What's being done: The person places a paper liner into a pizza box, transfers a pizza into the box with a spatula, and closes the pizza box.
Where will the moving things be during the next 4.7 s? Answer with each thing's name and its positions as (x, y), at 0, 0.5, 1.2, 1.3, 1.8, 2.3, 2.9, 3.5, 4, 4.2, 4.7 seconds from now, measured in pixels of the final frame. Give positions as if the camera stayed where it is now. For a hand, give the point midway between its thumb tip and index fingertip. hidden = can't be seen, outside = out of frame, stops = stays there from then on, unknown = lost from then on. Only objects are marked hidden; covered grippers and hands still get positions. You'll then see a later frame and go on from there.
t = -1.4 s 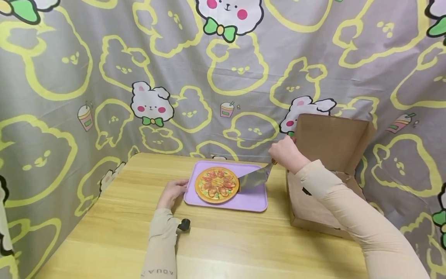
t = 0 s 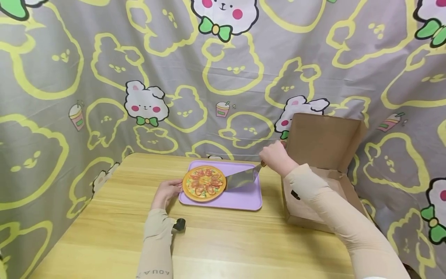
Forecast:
round toy pizza: (204, 183) (205, 183) (204, 182) (204, 182) (205, 181) (204, 182) (204, 181) (212, 172) (226, 164) (231, 164) (248, 163)
metal spatula with wooden handle: (251, 174) (253, 175) (247, 173) (246, 174) (233, 177) (232, 178) (231, 179) (241, 171) (255, 166) (261, 166) (278, 167)
right hand: (271, 159) (274, 160) (266, 160) (265, 164) (249, 175) (244, 179) (246, 179) (255, 173) (270, 169) (277, 170) (296, 173)

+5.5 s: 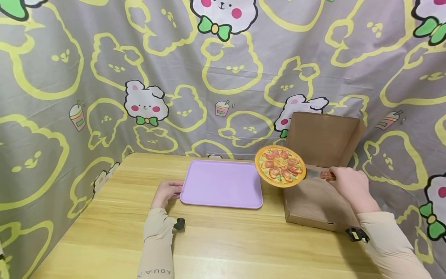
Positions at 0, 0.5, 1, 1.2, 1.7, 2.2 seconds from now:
round toy pizza: (280, 166) (303, 173) (316, 182) (317, 185) (315, 191) (312, 194)
metal spatula with wooden handle: (313, 174) (337, 181) (350, 190) (352, 193) (349, 196) (345, 197)
right hand: (332, 180) (360, 191) (375, 200) (377, 202) (374, 205) (369, 205)

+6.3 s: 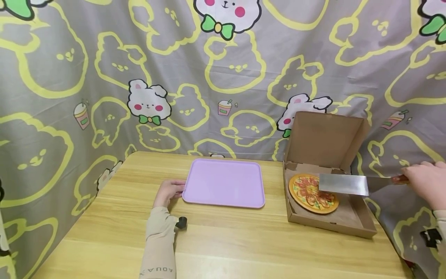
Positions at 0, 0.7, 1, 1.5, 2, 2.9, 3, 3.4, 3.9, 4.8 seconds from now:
metal spatula with wooden handle: (362, 184) (333, 184) (322, 184) (296, 182) (269, 182) (239, 181) (237, 181) (231, 181) stops
right hand: (411, 183) (376, 189) (360, 189) (331, 188) (302, 185) (267, 181) (265, 182) (255, 183) stops

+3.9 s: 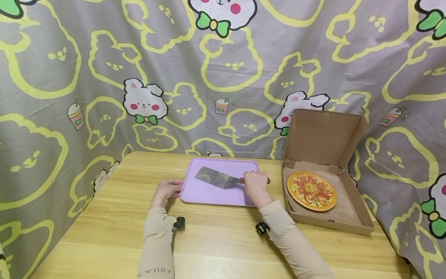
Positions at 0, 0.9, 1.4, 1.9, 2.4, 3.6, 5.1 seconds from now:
left hand: (182, 187) (182, 187) (182, 187) (185, 173) (209, 145) (292, 120) (296, 129)
right hand: (248, 182) (250, 182) (266, 167) (304, 155) (343, 141) (373, 127) (370, 134)

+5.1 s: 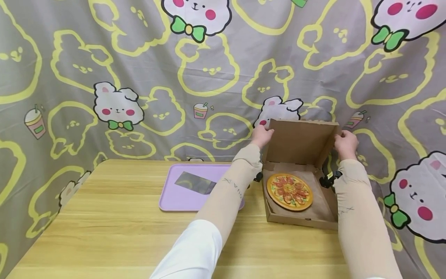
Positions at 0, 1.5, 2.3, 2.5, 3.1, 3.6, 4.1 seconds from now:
cardboard pizza box: (299, 169) (298, 168) (300, 176) (299, 180) (299, 183) (298, 183) (296, 186)
left hand: (273, 132) (268, 134) (271, 150) (270, 157) (270, 166) (274, 178) (271, 190)
right hand: (340, 136) (345, 141) (343, 162) (342, 170) (339, 179) (332, 192) (337, 190)

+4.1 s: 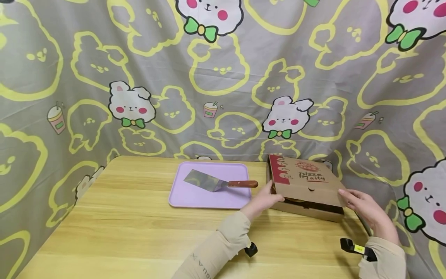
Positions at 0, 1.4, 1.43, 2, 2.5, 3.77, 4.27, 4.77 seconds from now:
left hand: (279, 189) (273, 201) (273, 202) (274, 201) (275, 199) (275, 196) (276, 191) (277, 190)
right hand: (347, 192) (348, 202) (348, 203) (346, 213) (347, 210) (348, 208) (349, 197) unknown

